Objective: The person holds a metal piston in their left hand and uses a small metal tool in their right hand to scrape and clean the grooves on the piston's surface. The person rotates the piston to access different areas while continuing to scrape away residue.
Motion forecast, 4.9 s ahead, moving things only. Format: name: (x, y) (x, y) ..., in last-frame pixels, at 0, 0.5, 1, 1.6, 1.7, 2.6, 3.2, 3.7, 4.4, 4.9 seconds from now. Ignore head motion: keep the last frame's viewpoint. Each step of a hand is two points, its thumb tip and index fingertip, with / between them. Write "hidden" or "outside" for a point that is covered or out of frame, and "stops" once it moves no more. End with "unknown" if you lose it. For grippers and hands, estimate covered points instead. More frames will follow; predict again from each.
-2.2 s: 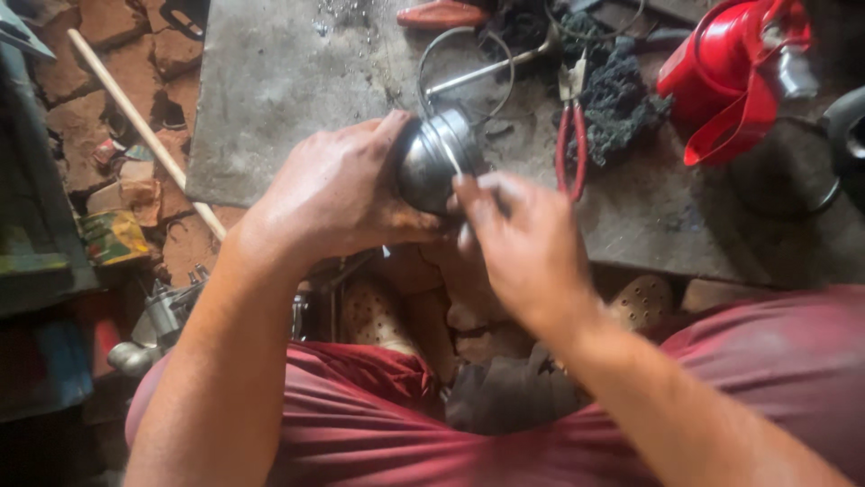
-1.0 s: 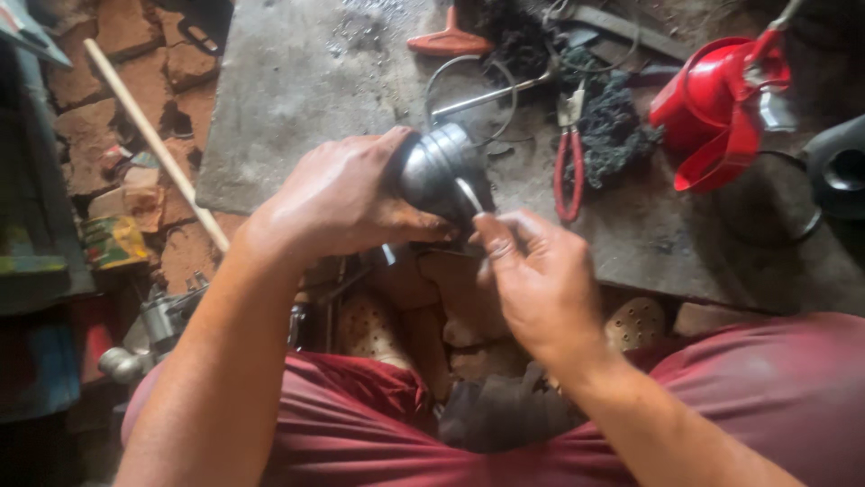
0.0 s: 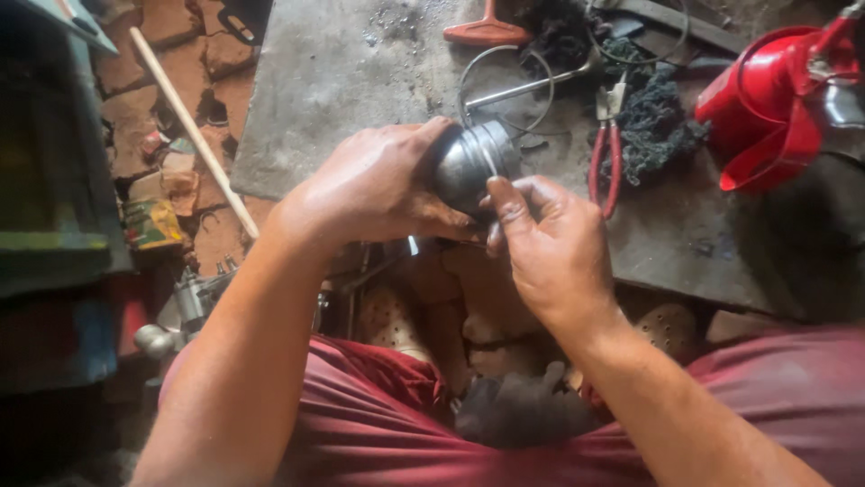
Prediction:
grooved metal piston: (474, 166) (474, 166) (460, 170) (455, 178) (456, 177) (452, 179) (459, 175) (460, 173) (454, 174) (452, 172)
thin metal scraping tool: (491, 162) (498, 185) (485, 193) (481, 200) (477, 186) (482, 207) (484, 220) (490, 210) (481, 213) (486, 200)
left hand: (469, 231)/(456, 136) (472, 231)/(451, 133) (453, 224)/(427, 161) (447, 235)/(420, 170) (445, 232)/(425, 162) (451, 232)/(414, 160) (457, 223)/(419, 137) (460, 218)/(419, 143) (454, 220)/(415, 130) (452, 220)/(416, 123)
right hand: (493, 188)/(486, 210) (505, 215)/(495, 236) (498, 225)/(493, 241) (489, 227)/(483, 251) (488, 216)/(485, 240) (494, 249)/(482, 251) (486, 267)/(478, 260) (512, 243)/(505, 242) (494, 249)/(490, 247) (494, 236)/(487, 240)

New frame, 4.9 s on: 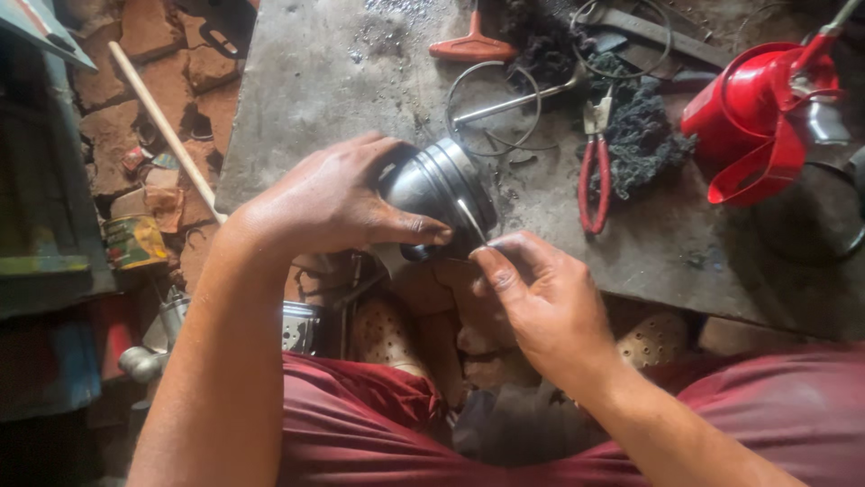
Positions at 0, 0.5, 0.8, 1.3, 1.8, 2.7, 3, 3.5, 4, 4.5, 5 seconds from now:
grooved metal piston: (437, 193) (434, 191) (434, 191) (422, 181) (435, 174) (435, 190) (434, 189) (433, 192) (435, 188) stops
thin metal scraping tool: (472, 222) (461, 206) (465, 212) (450, 201) (453, 192) (450, 196) (449, 196) (452, 212) (456, 209) (455, 205) (450, 198)
left hand: (438, 243)/(398, 144) (430, 235)/(413, 149) (429, 238)/(425, 150) (420, 235)/(397, 126) (438, 243)/(404, 124) (436, 261)/(413, 137) (436, 257)/(408, 134) (440, 257)/(412, 136) (438, 254)/(412, 131) stops
right hand: (481, 258)/(474, 261) (470, 235)/(469, 248) (468, 239)/(467, 254) (459, 233)/(461, 246) (463, 239)/(450, 231) (445, 229)/(436, 238) (449, 237)/(439, 243) (452, 253)/(443, 260) (459, 253)/(446, 263) (458, 248)/(450, 257) (451, 239)/(439, 252)

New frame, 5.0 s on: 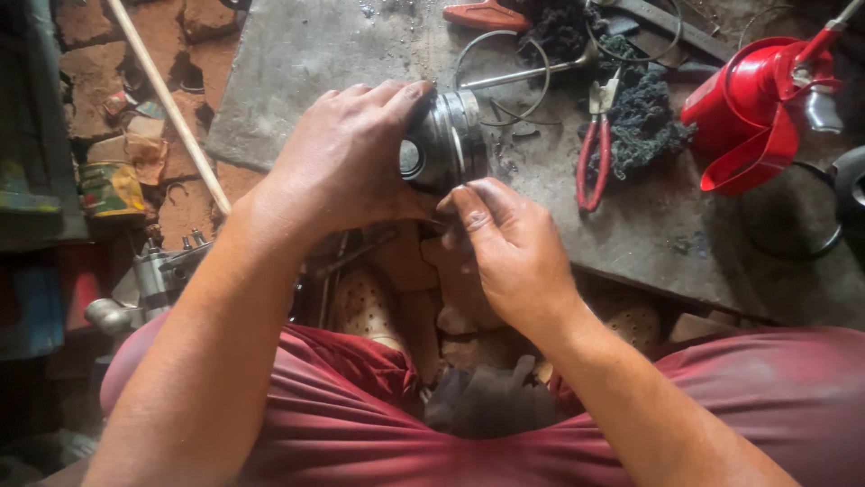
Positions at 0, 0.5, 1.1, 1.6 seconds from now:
thin metal scraping tool: (459, 156) (460, 157) (463, 138) (468, 153)
right hand: (457, 196)/(443, 211) (461, 196)/(444, 214) (458, 163)/(445, 181) (467, 190)/(452, 211)

